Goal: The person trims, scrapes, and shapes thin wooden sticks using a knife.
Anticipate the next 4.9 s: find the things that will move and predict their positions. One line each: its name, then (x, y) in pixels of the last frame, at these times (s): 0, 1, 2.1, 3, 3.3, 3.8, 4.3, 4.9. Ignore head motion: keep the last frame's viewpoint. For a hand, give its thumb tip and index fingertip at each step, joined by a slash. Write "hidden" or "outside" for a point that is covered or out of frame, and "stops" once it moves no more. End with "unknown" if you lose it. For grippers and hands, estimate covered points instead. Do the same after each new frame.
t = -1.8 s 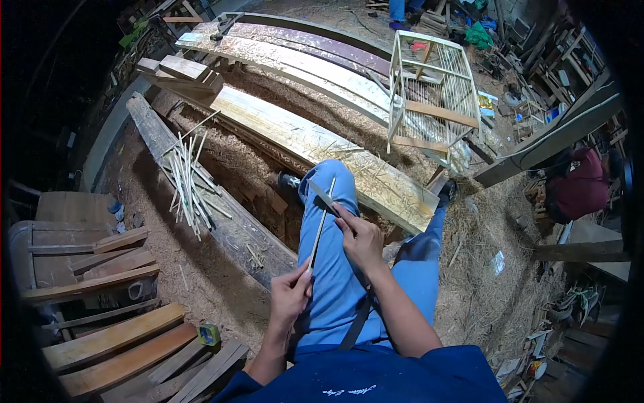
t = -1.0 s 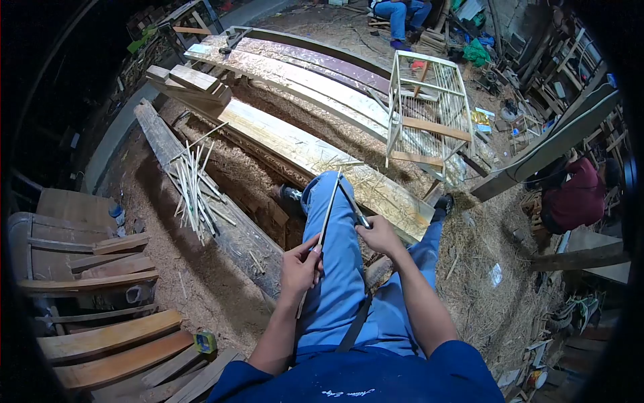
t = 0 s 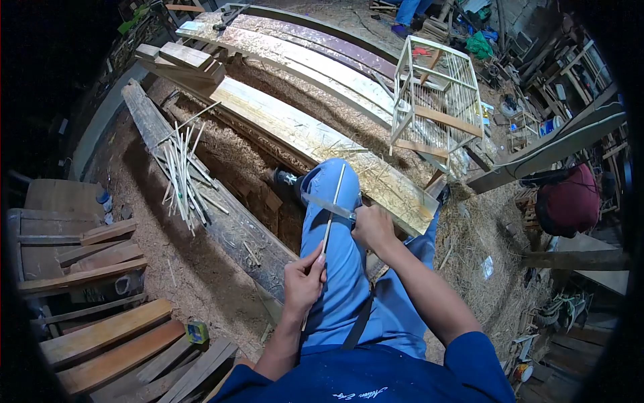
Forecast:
thin wooden stick: (326, 238) (331, 225) (330, 266) (333, 220) (333, 215) (330, 225) (332, 220) (334, 213)
steel-bladed knife: (338, 211) (341, 194) (347, 183) (335, 200) (335, 206) (340, 204) (335, 211) (334, 213)
left hand: (324, 256)/(326, 244) (330, 235)/(331, 223) (322, 291)/(323, 277) (336, 225)/(335, 213) (336, 223)/(332, 214) (333, 232)/(329, 222) (331, 225)/(339, 229) (331, 220)/(339, 228)
right hand: (357, 227)/(361, 222) (361, 213)/(364, 208) (366, 200)/(367, 199) (361, 218)/(362, 213) (360, 224)/(361, 218) (361, 220)/(359, 215) (356, 230)/(360, 222) (358, 226)/(358, 220)

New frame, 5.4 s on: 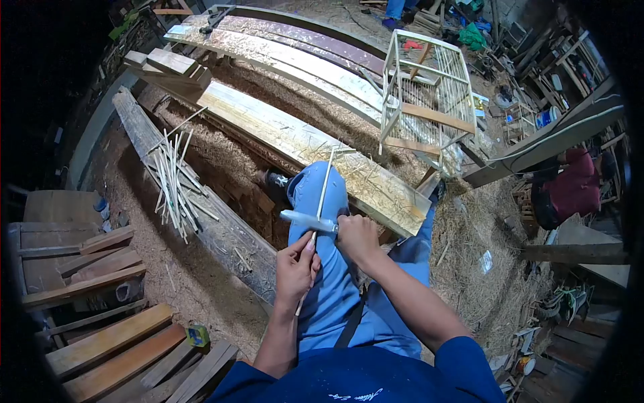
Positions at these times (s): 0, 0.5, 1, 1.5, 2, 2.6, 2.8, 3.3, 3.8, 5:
thin wooden stick: (315, 230) (314, 240) (312, 242) (317, 233) (315, 249) (315, 232) (319, 232) (306, 241) (317, 235) (304, 260)
steel-bladed knife: (319, 224) (319, 223) (322, 212) (320, 221) (327, 209) (318, 220) (323, 220) (327, 198) (321, 226) (359, 222)
left hand: (312, 242)/(317, 232) (312, 253)/(315, 238) (310, 254)/(313, 239) (317, 242)/(321, 232) (313, 264)/(315, 249) (313, 239)/(316, 230) (317, 242)/(320, 231) (302, 254)/(306, 242) (318, 245)/(321, 238) (297, 272)/(305, 259)
right hand: (344, 231)/(344, 228) (345, 226)/(345, 225) (344, 228)/(344, 222) (344, 230)/(344, 228) (351, 220)/(350, 219) (342, 235)/(343, 230) (345, 233)/(345, 229) (345, 217)/(343, 214) (346, 243)/(343, 237) (347, 223)/(358, 235)

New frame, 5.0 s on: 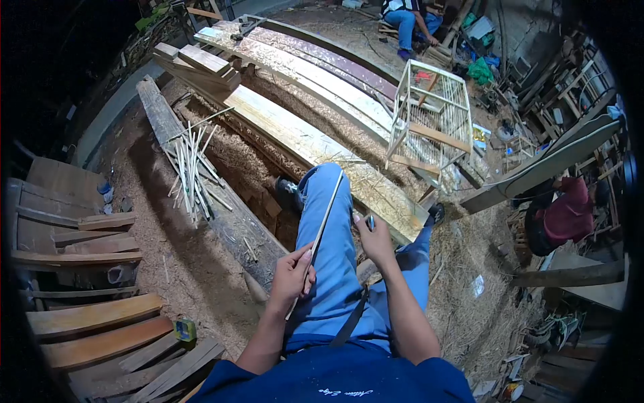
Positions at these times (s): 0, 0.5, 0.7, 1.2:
thin wooden stick: (316, 244) (322, 228) (322, 218) (322, 218)
steel-bladed knife: (366, 218) (352, 215) (337, 209) (330, 207)
left hand: (309, 253)/(316, 245) (316, 234)/(323, 228) (318, 223)/(324, 217) (322, 221)/(326, 217)
right hand: (356, 217)/(364, 230) (349, 221)/(346, 235) (339, 220)/(344, 230) (335, 216)/(344, 225)

